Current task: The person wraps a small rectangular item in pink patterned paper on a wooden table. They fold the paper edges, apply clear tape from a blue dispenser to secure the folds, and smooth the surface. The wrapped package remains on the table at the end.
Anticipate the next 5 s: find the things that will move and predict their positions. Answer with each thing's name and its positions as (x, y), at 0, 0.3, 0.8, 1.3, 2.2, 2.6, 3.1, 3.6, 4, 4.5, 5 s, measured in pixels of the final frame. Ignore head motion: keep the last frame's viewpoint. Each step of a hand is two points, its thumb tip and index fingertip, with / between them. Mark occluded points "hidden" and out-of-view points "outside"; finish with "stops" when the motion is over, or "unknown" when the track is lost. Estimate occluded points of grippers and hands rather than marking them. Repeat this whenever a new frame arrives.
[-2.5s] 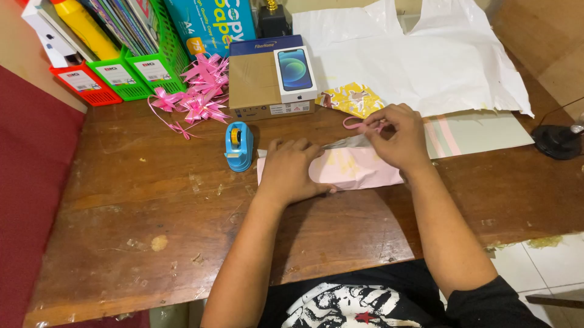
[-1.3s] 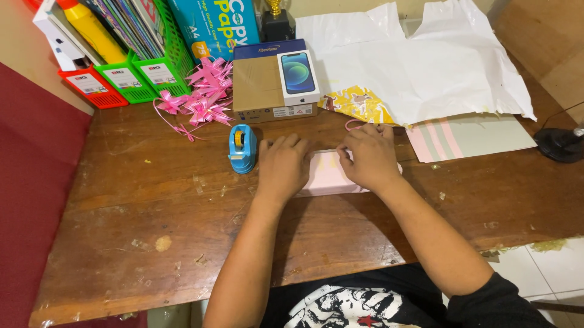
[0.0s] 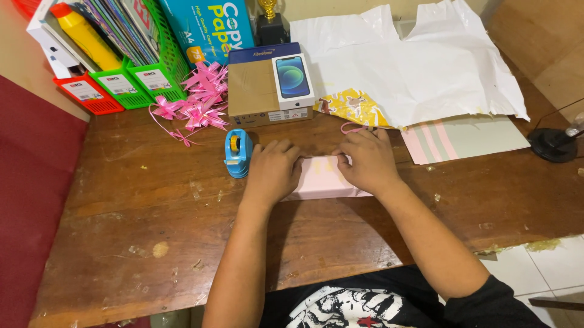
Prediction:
left hand: (300, 162)/(297, 158) (300, 162)/(301, 158) (286, 164)/(295, 151) (287, 167)/(295, 156) (284, 159)/(291, 149) (280, 167)/(285, 155) (280, 167)/(280, 167) (283, 169)/(289, 157) (298, 175)/(298, 172) (311, 180)/(306, 169) (311, 181)/(304, 174)
right hand: (341, 158)/(339, 155) (342, 159)/(339, 157) (343, 160)/(337, 157) (344, 160)/(340, 157) (325, 200)/(323, 162) (324, 197)/(320, 161) (325, 198)/(321, 163) (325, 203)/(313, 150) (326, 201)/(318, 167) (322, 205)/(323, 156) (325, 206)/(320, 166)

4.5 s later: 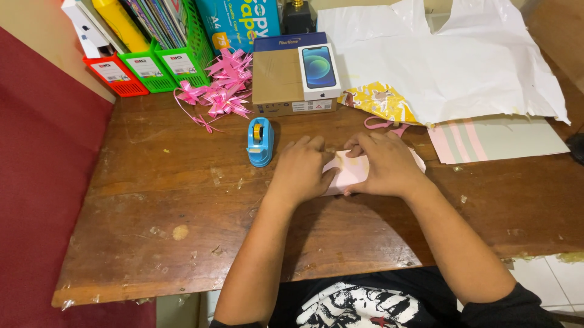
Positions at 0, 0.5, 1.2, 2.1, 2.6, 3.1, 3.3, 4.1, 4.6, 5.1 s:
package wrapped in pink patterned paper: (351, 171) (353, 172) (338, 166) (346, 168) stops
left hand: (336, 172)/(331, 160) (336, 173)/(328, 166) (236, 138)/(231, 132) (253, 141)/(252, 145) (252, 141)/(249, 144) (251, 144)/(247, 147) (251, 145)/(247, 149) (253, 161)/(246, 173) (253, 162)/(247, 171) (252, 165)/(249, 168)
right hand: (345, 198)/(349, 148) (349, 199)/(346, 158) (307, 168)/(307, 149) (260, 150)/(259, 139) (262, 147)/(263, 141) (262, 153)/(267, 142) (261, 153)/(266, 141) (260, 155)/(258, 140) (251, 157)/(257, 147) (255, 157)/(252, 140)

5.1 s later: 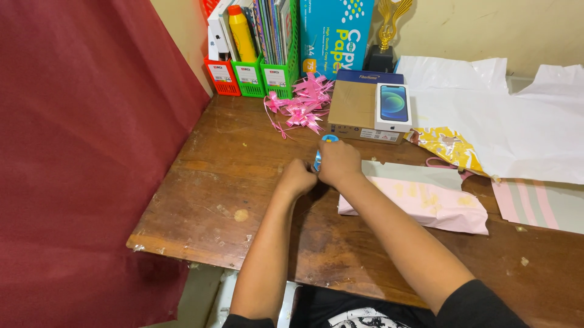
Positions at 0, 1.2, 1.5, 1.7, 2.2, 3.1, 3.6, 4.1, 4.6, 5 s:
strip of clear tape: hidden (328, 152) (351, 150) (362, 153) (403, 167) (405, 170) (407, 175) (407, 173) (402, 172) (407, 179)
left hand: (317, 175)/(312, 177) (323, 166)/(320, 167) (351, 173)/(346, 165) (361, 177)/(356, 165) (398, 194)/(390, 166) (401, 188)/(392, 174) (401, 189)/(392, 179) (401, 188)/(392, 180) (400, 188)/(393, 176) (404, 188)/(394, 171)
right hand: (323, 168)/(324, 152) (364, 162)/(366, 149) (398, 178)/(404, 160) (407, 182)/(412, 175) (412, 181)/(414, 175) (415, 184)/(415, 181) (434, 192)/(432, 186) (414, 194)/(422, 182) (412, 219)/(417, 190) (408, 221)/(416, 188)

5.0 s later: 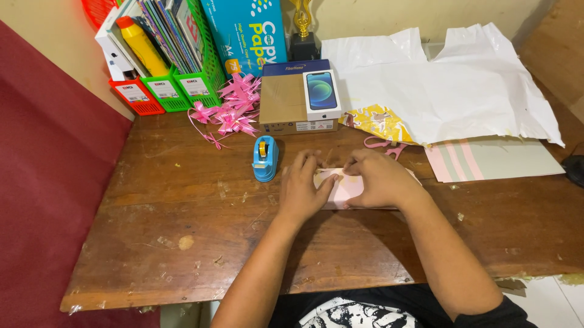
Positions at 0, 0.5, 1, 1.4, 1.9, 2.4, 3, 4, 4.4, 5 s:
strip of clear tape: (336, 168) (343, 175) (344, 178) (344, 177) (343, 176) (342, 176) (341, 178) hidden hidden hidden
left hand: (335, 178)/(321, 163) (339, 170)/(333, 168) (337, 171)/(334, 171) (341, 175)/(322, 155) (344, 173)/(322, 158) (344, 175)/(322, 158) (343, 178)/(320, 163) (342, 183)/(327, 170) (342, 185)/(325, 173) (326, 162)/(313, 167)
right hand: (346, 209)/(348, 174) (349, 211)/(350, 178) (348, 210)/(352, 163) (350, 210)/(340, 156) (349, 207)/(334, 153) (347, 207)/(331, 161) (349, 208)/(335, 168) (350, 210)/(339, 169) (349, 210)/(343, 177) (349, 208)/(341, 181)

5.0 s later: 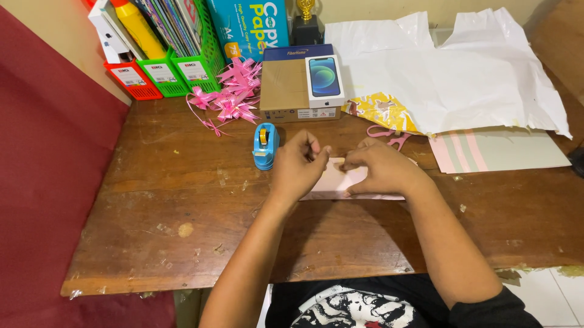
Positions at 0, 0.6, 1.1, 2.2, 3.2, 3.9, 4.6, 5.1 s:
package wrapped in pink patterned paper: (344, 179) (346, 178) (348, 175) (346, 173) (346, 172) (343, 172) (341, 171) (356, 171)
left hand: (329, 149)/(315, 153) (337, 182)/(328, 153) (339, 199)/(331, 164) (334, 191)/(330, 158) (336, 194)/(330, 158) (337, 196)/(330, 157) (331, 193)/(322, 161) (338, 191)/(326, 156)
right hand: (351, 196)/(343, 169) (359, 198)/(349, 176) (356, 164)/(351, 154) (354, 163)/(358, 155) (353, 191)/(352, 156) (354, 193)/(351, 156) (342, 192)/(341, 159) (379, 158)/(374, 147)

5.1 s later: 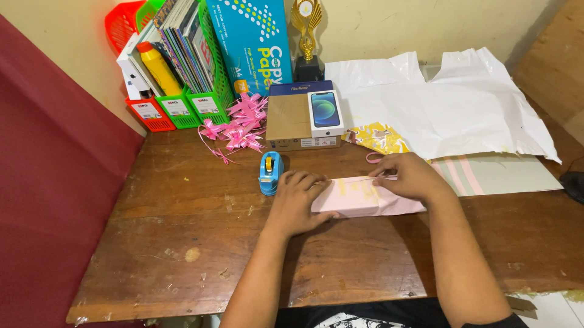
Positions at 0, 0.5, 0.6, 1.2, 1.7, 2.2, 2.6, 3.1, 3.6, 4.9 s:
left hand: (338, 216)/(326, 182) (339, 216)/(327, 187) (339, 216)/(327, 186) (337, 216)/(326, 187) (370, 220)/(360, 179) (369, 215)/(366, 183) stops
right hand: (376, 184)/(371, 174) (371, 183)/(372, 179) (373, 184)/(374, 180) (377, 184)/(374, 178) (376, 181)/(376, 178) (374, 180)/(375, 180) (377, 178)/(379, 177) (377, 175)/(381, 174) (372, 168)/(376, 164) (366, 172)/(371, 172)

